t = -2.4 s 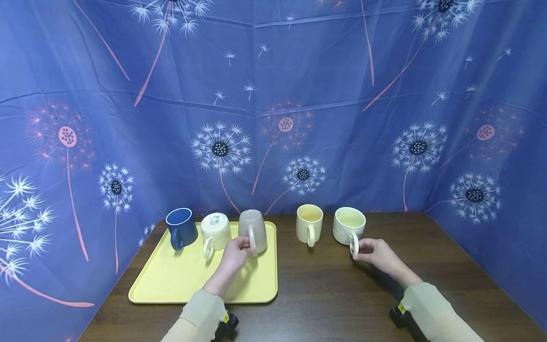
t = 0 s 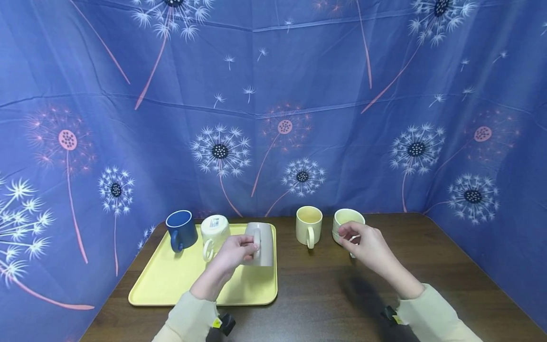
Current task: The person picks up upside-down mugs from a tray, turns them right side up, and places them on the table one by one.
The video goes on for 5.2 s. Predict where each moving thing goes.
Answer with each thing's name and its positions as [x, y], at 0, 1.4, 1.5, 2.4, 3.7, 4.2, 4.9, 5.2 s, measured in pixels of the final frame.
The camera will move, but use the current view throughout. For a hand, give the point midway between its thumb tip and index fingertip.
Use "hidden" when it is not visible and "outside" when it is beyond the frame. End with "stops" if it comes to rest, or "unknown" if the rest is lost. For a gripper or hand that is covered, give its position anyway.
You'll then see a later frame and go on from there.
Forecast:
tall gray mug: [258, 244] [285, 264] [286, 267] [299, 290] [303, 294] [305, 290] [303, 294] [298, 291]
left hand: [263, 247] [287, 267] [289, 270] [299, 290] [299, 286] [298, 279] [299, 273] [299, 268]
right hand: [346, 239] [308, 255] [306, 257] [304, 276] [313, 277] [316, 274] [317, 279] [316, 281]

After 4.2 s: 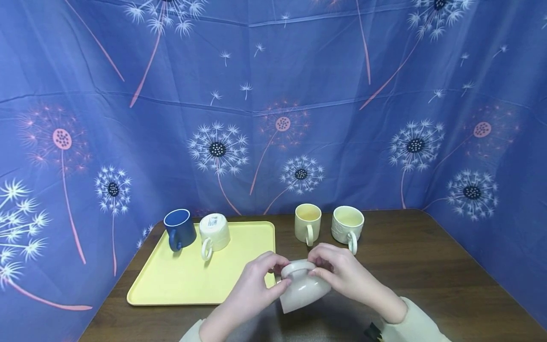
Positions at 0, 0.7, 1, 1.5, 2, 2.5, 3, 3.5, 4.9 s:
tall gray mug: [303, 289] [301, 293] [296, 290] [290, 292] [285, 294] [285, 293] [288, 298] [290, 296] [316, 262]
left hand: [296, 278] [297, 272] [297, 267] [297, 267] [297, 268] [300, 268] [302, 271] [302, 270] [271, 251]
right hand: [314, 273] [316, 278] [314, 279] [312, 283] [307, 284] [304, 281] [304, 286] [305, 283] [338, 257]

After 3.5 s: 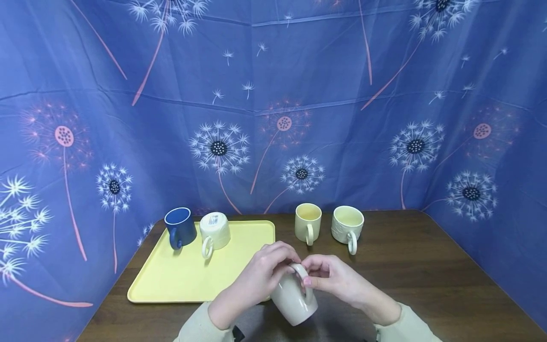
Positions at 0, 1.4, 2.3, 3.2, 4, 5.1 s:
tall gray mug: [291, 294] [317, 260] [349, 227] [381, 208] [388, 213] [385, 218]
left hand: [303, 268] [273, 249] [232, 245] [207, 246] [210, 253] [209, 259]
right hand: [306, 282] [339, 256] [379, 225] [408, 214] [407, 215] [397, 222]

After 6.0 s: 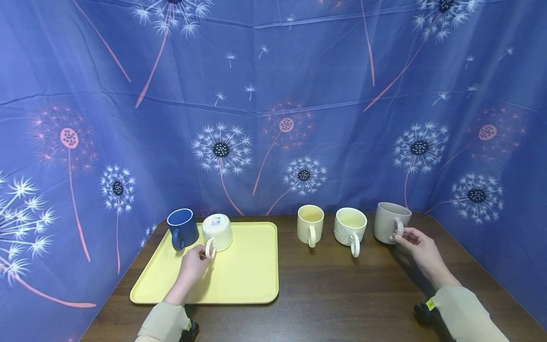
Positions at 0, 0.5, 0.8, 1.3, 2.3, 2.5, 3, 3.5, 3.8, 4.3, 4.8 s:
white embossed mug: [218, 233] [218, 232] [219, 232] [219, 234] [219, 235] [219, 235] [221, 240] [226, 245] [230, 250] [240, 253] [248, 256]
left hand: [212, 260] [216, 256] [218, 253] [220, 250] [220, 243] [221, 242] [224, 242] [227, 243] [232, 247] [241, 251] [251, 255]
right hand: [404, 236] [399, 242] [400, 246] [402, 247] [408, 250] [404, 249] [392, 244] [375, 242] [368, 241] [357, 241] [349, 242]

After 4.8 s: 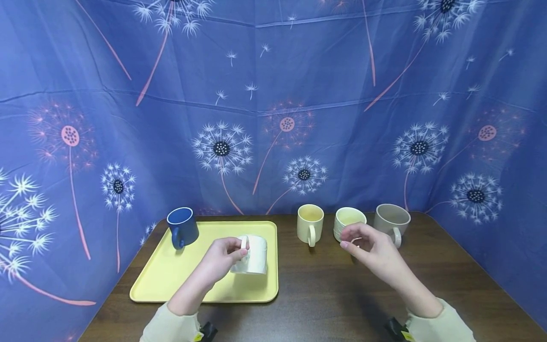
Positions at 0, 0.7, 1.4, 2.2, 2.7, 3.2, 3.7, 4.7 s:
white embossed mug: [249, 255] [270, 260] [289, 271] [300, 289] [305, 293] [308, 290] [310, 284] [299, 285]
left hand: [251, 254] [271, 259] [289, 270] [302, 286] [304, 285] [304, 269] [302, 259] [303, 257]
right hand: [349, 242] [334, 247] [311, 257] [304, 269] [309, 272] [315, 263] [318, 255] [320, 263]

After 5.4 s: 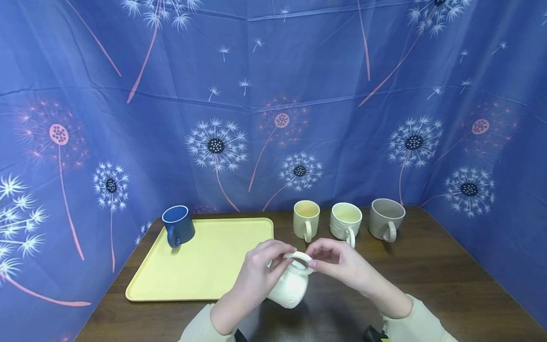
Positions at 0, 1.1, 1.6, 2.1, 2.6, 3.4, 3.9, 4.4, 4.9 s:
white embossed mug: [286, 284] [285, 286] [284, 277] [287, 269] [301, 256] [309, 256] [310, 257] [312, 258] [313, 261]
left hand: [299, 259] [303, 268] [292, 257] [255, 239] [218, 228] [180, 227] [173, 234] [176, 247] [174, 249]
right hand: [313, 264] [310, 284] [312, 283] [317, 282] [323, 274] [325, 277] [325, 280] [325, 282] [323, 296]

